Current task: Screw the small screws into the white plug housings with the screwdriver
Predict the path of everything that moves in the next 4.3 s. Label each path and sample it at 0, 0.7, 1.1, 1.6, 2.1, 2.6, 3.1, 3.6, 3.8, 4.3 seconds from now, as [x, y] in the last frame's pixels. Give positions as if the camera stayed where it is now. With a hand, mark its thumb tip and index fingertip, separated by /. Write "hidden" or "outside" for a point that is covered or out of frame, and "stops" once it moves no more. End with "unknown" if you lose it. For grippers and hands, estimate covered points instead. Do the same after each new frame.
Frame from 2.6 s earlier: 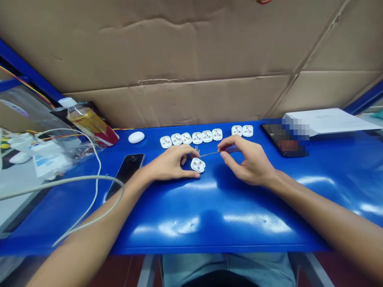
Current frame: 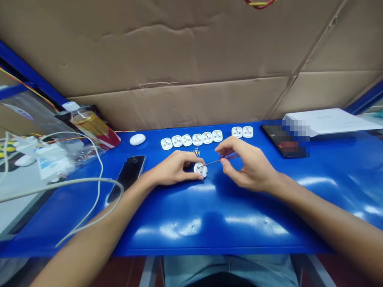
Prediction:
small red-handled screwdriver: [221, 159] [221, 161] [221, 161] [221, 162] [220, 161] [220, 162] [220, 162] [218, 162] [221, 157] [219, 147]
left hand: [206, 179]/[207, 169] [206, 179]/[208, 166] [206, 179]/[208, 168] [206, 179]/[209, 167] [206, 179]/[209, 167] [206, 179]/[208, 167] [205, 179]/[208, 166] [206, 178]/[208, 166] [205, 181]/[207, 166] [197, 150]/[202, 156]
right hand: [223, 161]/[218, 155] [222, 160]/[218, 157] [221, 158]/[217, 149] [223, 162]/[216, 157] [223, 163]/[214, 156] [221, 161]/[216, 151] [222, 161]/[216, 157] [221, 166]/[214, 162] [226, 160]/[221, 157] [222, 151]/[218, 151]

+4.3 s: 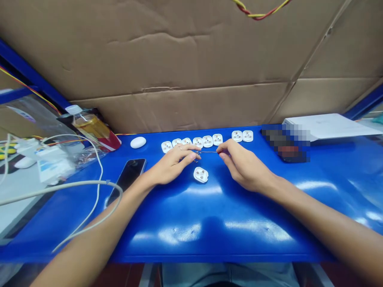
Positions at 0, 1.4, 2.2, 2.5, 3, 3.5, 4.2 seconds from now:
small red-handled screwdriver: [218, 151] [223, 169] [221, 172] [221, 172] [220, 170] stops
left hand: [197, 154]/[202, 160] [204, 185]/[203, 172] [204, 185]/[205, 172] [204, 183]/[206, 171] [203, 180]/[204, 172] [204, 179]/[204, 171] [204, 179]/[205, 169]
right hand: [222, 156]/[218, 155] [227, 170]/[224, 173] [222, 172]/[217, 175] [218, 172]/[214, 169] [220, 172]/[211, 168] [221, 170]/[213, 167] [220, 172]/[215, 168]

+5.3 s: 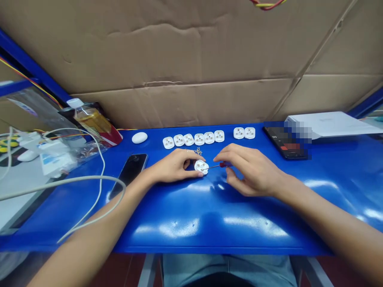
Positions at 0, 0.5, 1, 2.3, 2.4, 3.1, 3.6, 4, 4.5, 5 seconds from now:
small red-handled screwdriver: [222, 165] [223, 166] [223, 165] [221, 149] [221, 149] [233, 162] hidden hidden hidden hidden
white plug housing: [202, 167] [202, 167] [201, 166] [203, 169] [203, 169] [203, 165] [210, 162] [235, 143] [233, 136] [232, 135]
left hand: [207, 176]/[207, 166] [207, 176]/[207, 166] [207, 176]/[206, 165] [205, 164]/[209, 156] [206, 165]/[209, 156] [204, 173]/[205, 164] [209, 167]/[207, 159] [205, 161]/[199, 164] stops
right hand: [228, 169]/[216, 164] [221, 170]/[217, 160] [223, 165]/[217, 160] [225, 152]/[217, 148] [224, 152]/[216, 148] [223, 168]/[225, 167] [213, 171]/[210, 158] [234, 149]/[237, 139] [230, 140]/[233, 130] [238, 141]/[241, 128]

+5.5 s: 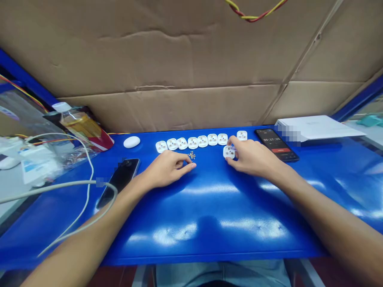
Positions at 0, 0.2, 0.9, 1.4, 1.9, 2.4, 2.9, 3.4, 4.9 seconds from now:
white plug housing: [229, 151] [208, 170] [201, 171] [200, 171] stops
left hand: [195, 165]/[188, 171] [195, 163]/[195, 163] [203, 177]/[206, 164] stops
right hand: [229, 157]/[229, 147] [210, 179]/[204, 165] [220, 157]/[220, 157] [213, 165]/[212, 163] [214, 162]/[216, 163] [216, 164]/[217, 165] [215, 166]/[218, 169] [216, 172]/[204, 162] [215, 169]/[210, 162]

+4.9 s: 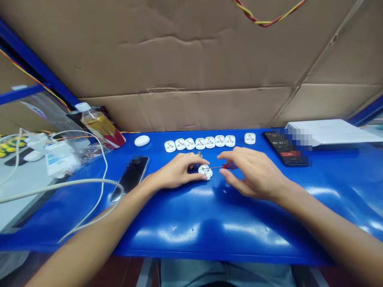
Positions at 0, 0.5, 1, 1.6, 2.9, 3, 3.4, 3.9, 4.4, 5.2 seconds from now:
small red-handled screwdriver: [224, 167] [223, 167] [225, 167] [222, 168] [222, 158] [221, 157] [224, 159] [228, 168] [226, 169] [223, 170]
left hand: [209, 179]/[212, 166] [210, 180]/[212, 168] [209, 180]/[211, 168] [209, 181]/[212, 170] [205, 162]/[206, 158] [204, 160]/[205, 157] [202, 159]/[203, 158] [209, 173]/[208, 159] [209, 182]/[208, 170] [208, 180]/[205, 170]
right hand: [224, 170]/[219, 162] [224, 168]/[221, 162] [226, 167]/[220, 161] [226, 173]/[219, 163] [228, 163]/[222, 161] [226, 162]/[220, 161] [227, 163]/[222, 160] [234, 171]/[229, 171] [231, 171]/[226, 173] [224, 175]/[219, 175]

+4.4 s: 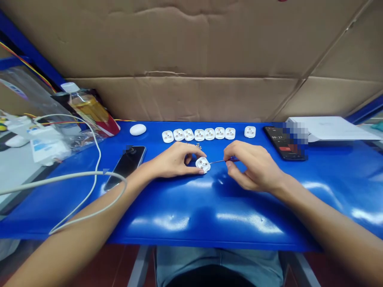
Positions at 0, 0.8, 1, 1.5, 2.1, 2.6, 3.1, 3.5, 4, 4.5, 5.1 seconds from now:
right hand: [231, 163]/[226, 164] [223, 166]/[218, 166] [219, 161]/[219, 155] [224, 166]/[211, 163] [222, 166]/[214, 164] [225, 168]/[211, 167] [225, 169]/[218, 163] [225, 167]/[220, 161] [223, 164]/[221, 162] [226, 164]/[219, 164] [224, 165]/[220, 159]

